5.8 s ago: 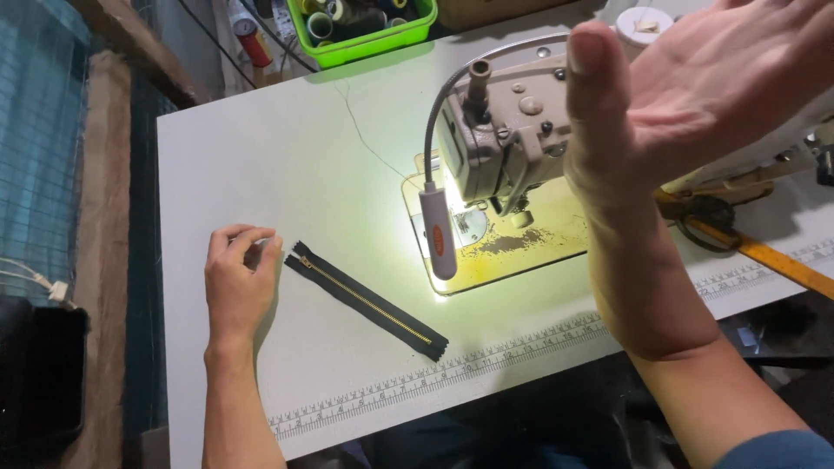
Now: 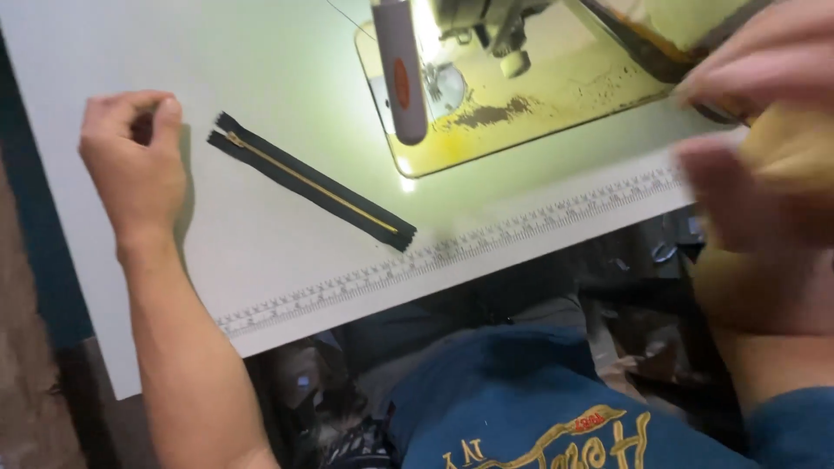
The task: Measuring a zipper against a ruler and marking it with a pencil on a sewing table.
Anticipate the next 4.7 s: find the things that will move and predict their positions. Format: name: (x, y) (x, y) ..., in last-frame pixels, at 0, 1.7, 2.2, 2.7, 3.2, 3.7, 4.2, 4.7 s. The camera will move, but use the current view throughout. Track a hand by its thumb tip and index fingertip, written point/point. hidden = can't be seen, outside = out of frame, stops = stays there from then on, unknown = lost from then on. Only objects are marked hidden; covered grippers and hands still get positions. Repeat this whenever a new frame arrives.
right hand: (693, 144)/(712, 82) (535, 303)/(545, 243) stops

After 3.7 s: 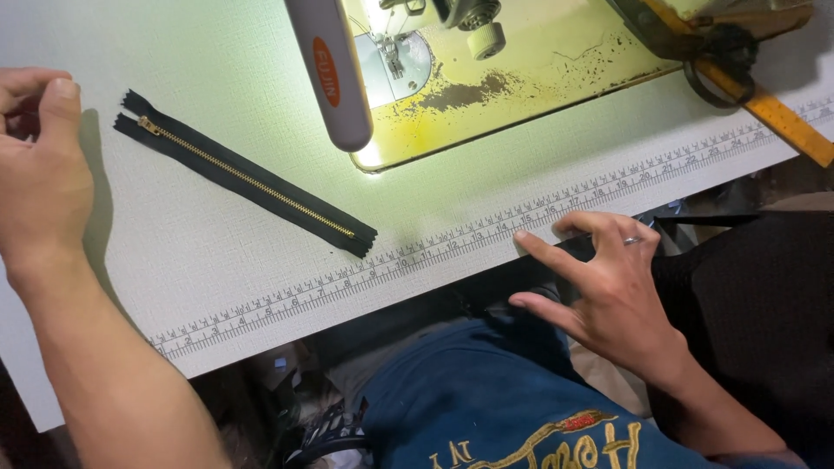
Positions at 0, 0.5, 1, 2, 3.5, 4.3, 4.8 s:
right hand: (516, 301)/(521, 243) (516, 302)/(520, 242) (515, 302)/(520, 242) (521, 298)/(524, 239) (511, 303)/(520, 242) (497, 308)/(518, 241) (490, 320)/(518, 240)

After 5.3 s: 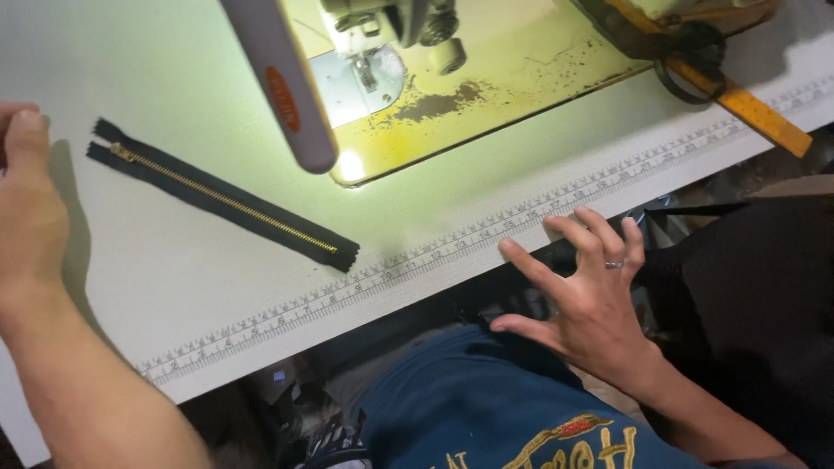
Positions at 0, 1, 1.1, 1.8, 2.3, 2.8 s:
right hand: (488, 329)/(505, 246) (522, 265)/(503, 243) (523, 267)/(503, 242) (526, 262)/(516, 235) (533, 248)/(528, 228) (554, 237)/(549, 216)

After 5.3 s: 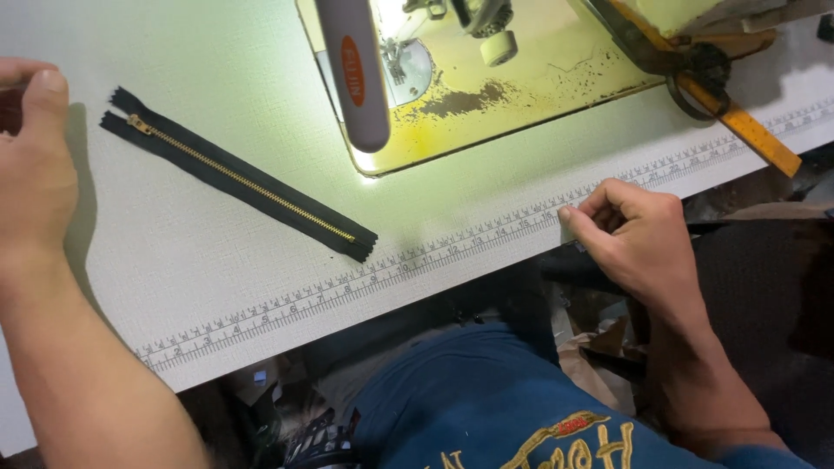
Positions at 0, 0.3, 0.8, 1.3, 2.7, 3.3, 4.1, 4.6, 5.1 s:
right hand: (562, 211)/(582, 232) (527, 232)/(556, 226) (515, 235)/(568, 226) (515, 235)/(565, 227) (512, 238)/(563, 229) (528, 207)/(572, 171) (447, 232)/(449, 200) (467, 230)/(477, 196) (704, 95)/(699, 77)

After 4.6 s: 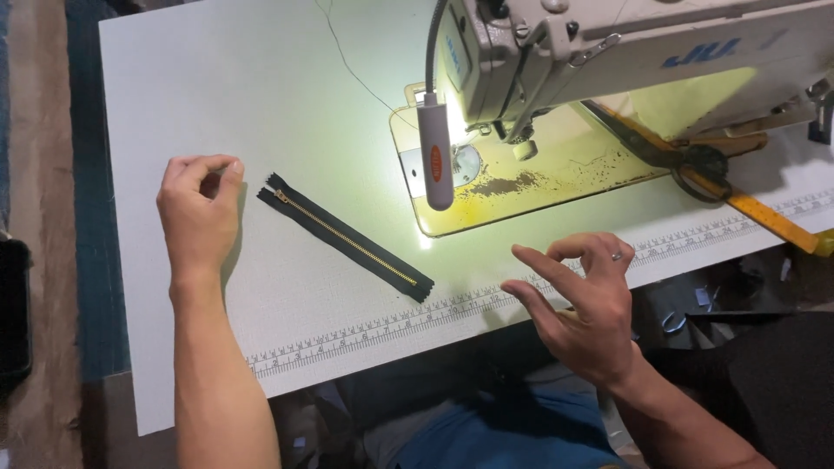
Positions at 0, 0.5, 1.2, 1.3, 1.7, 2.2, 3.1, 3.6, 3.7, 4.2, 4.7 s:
black zipper with brass teeth: (345, 237) (345, 237) (336, 244) (312, 248) (300, 254) (260, 256) stops
yellow-orange ruler: (719, 190) (721, 189) (749, 162) (785, 153) (573, 291) (439, 328) (439, 337) stops
black tailor's scissors: (661, 155) (661, 155) (658, 163) (649, 167) stops
left hand: (233, 160)/(233, 163) (260, 171)/(252, 160) (359, 257)/(323, 222) (330, 261)/(299, 224) (338, 278)/(320, 252) (316, 292)/(301, 264) (368, 275)/(360, 287) (373, 273)/(361, 291) (369, 273)/(362, 296) (366, 270)/(361, 299) (363, 269)/(361, 296)
right hand: (510, 280)/(517, 253) (710, 187)/(703, 174) (807, 194)/(810, 178) outside (621, 392)/(609, 380) (475, 386)/(460, 366) (399, 244)/(418, 248) stops

